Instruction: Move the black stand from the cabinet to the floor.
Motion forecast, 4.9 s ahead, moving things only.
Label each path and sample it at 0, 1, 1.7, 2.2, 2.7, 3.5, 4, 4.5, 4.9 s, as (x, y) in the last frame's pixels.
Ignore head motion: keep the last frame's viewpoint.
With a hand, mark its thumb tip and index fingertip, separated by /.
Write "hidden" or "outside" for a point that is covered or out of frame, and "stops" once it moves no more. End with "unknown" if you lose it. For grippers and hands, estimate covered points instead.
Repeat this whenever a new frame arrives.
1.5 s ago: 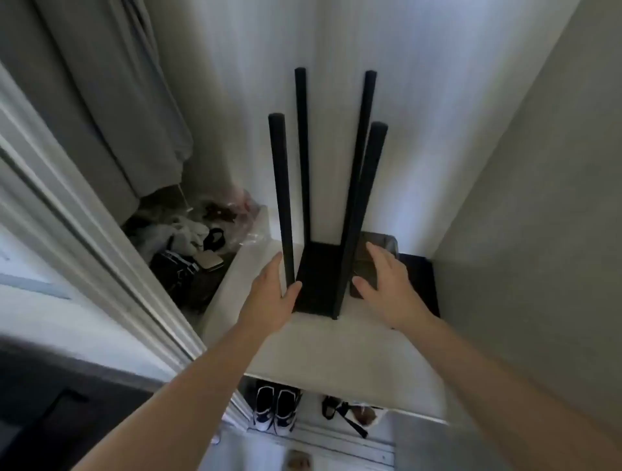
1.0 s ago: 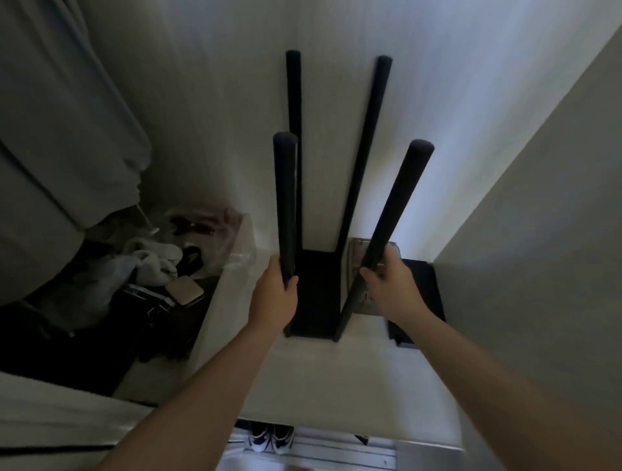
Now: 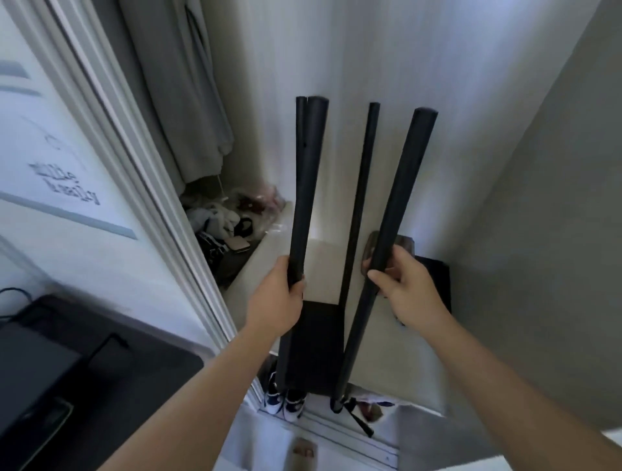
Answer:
black four-post stand: (330, 286) outside outside outside outside outside outside outside outside
left hand: (302, 280)/(299, 269) outside outside unknown
right hand: (370, 271)/(366, 252) outside unknown

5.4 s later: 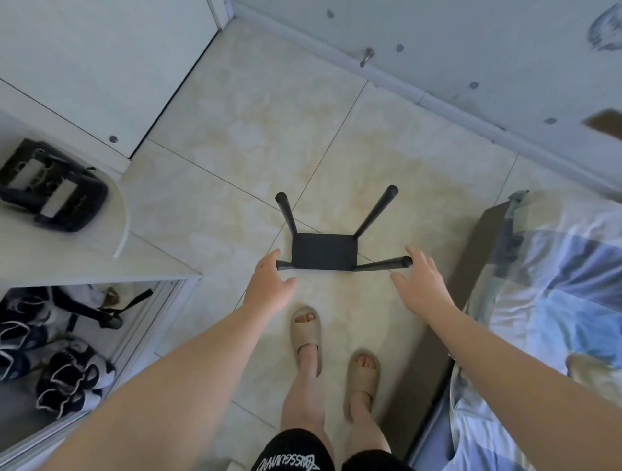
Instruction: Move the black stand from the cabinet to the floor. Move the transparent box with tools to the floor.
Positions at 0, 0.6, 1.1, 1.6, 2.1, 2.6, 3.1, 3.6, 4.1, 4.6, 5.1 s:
transparent box with tools: outside outside outside outside outside outside outside outside outside outside (205, 450)
left hand: (291, 278)/(277, 251) (256, 444)/(194, 393) outside outside outside outside outside outside outside outside (121, 464)/(128, 443)
right hand: (396, 271)/(408, 246) (330, 396)/(306, 330) outside outside outside outside outside outside outside outside outside

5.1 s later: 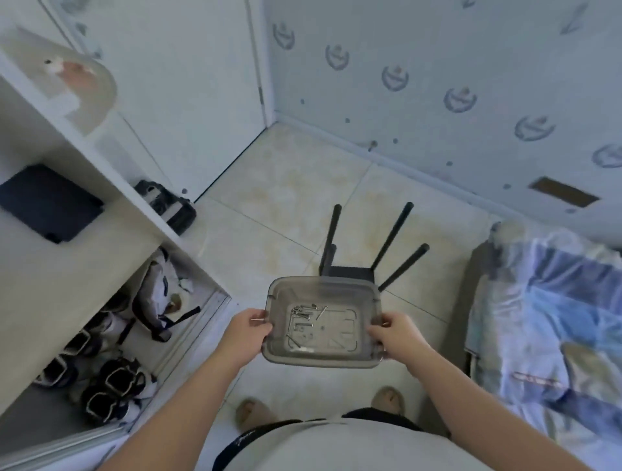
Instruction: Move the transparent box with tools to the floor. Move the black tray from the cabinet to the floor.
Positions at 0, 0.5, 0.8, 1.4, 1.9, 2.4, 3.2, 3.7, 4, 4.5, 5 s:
transparent box with tools: (322, 321) (444, 337) (432, 342) (396, 336) stops
left hand: (268, 328)/(270, 319) (403, 336)/(405, 338) (403, 339)/(403, 338) (379, 333)/(373, 329) (395, 342)/(384, 331) (431, 334)/(415, 307) (133, 336)/(99, 312) (31, 312)/(4, 313) (18, 290)/(13, 301) (36, 238)/(35, 251) (41, 221)/(44, 229)
right hand: (368, 330)/(367, 330) (481, 347)/(482, 351) (459, 352)/(458, 354) (412, 345)/(413, 346) (431, 352)/(436, 342) (480, 347)/(475, 312) (180, 312)/(161, 275) (51, 275)/(32, 250) (45, 251)/(41, 230) (80, 226)/(70, 206) (82, 225)/(71, 204)

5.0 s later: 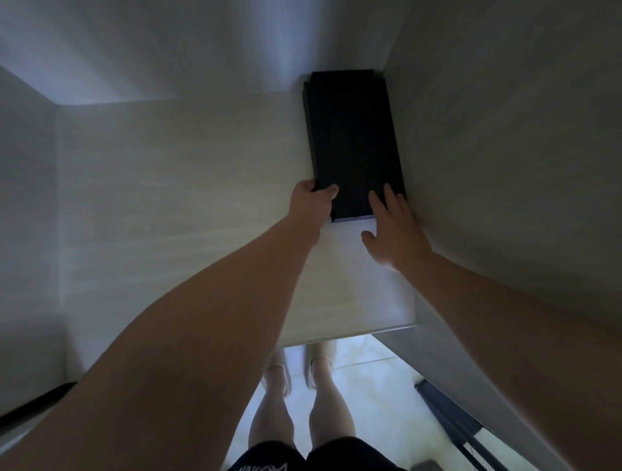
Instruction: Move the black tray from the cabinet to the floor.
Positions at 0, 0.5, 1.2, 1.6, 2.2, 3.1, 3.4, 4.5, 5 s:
black notched tray: (354, 144) (345, 165) (304, 294) (325, 406) outside outside (376, 458) (388, 398) (387, 401)
left hand: (335, 188)/(322, 186) (327, 209)/(318, 208) (231, 400)/(248, 381) outside outside outside outside (401, 439)/(386, 418) outside/(496, 466)
right hand: (363, 229)/(375, 187) (362, 238)/(380, 204) (352, 370)/(356, 335) outside outside outside outside (429, 447)/(435, 429) outside

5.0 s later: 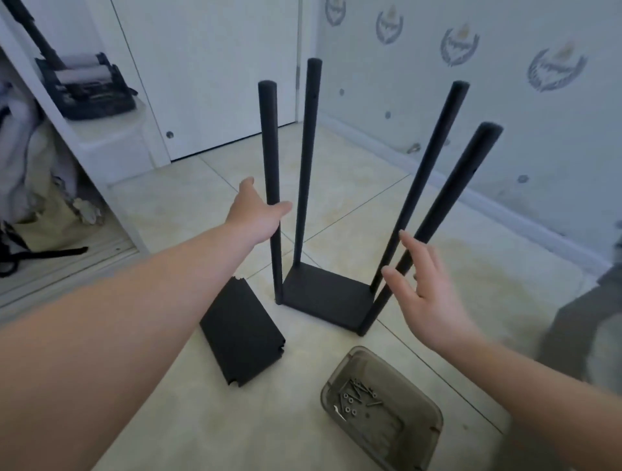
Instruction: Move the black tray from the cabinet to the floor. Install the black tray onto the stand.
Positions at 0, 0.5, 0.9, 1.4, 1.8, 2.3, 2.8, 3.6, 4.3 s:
black four-post stand: (348, 233) (347, 237) (338, 223) (165, 270) (18, 461) outside (15, 431) (17, 424) (17, 424)
left hand: (287, 197)/(249, 174) (288, 171)/(287, 154) (261, 153)/(259, 134) outside unknown
right hand: (386, 265)/(399, 230) (426, 216)/(430, 207) (441, 181)/(445, 169) (257, 212)/(256, 183) (36, 450)/(11, 423) (3, 417)/outside (58, 381)/(44, 352) (218, 362)/(217, 315) (260, 334)/(265, 313)

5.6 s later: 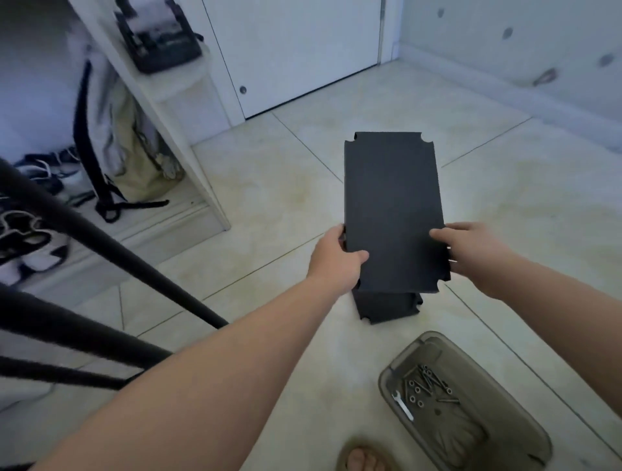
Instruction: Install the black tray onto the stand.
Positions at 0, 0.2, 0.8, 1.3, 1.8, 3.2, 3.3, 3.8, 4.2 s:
black notched tray: (395, 212) (423, 146) hidden hidden hidden hidden hidden hidden outside
left hand: (364, 252)/(357, 229) (358, 218)/(353, 173) unknown
right hand: (432, 234)/(426, 238) (477, 191)/(465, 191) unknown

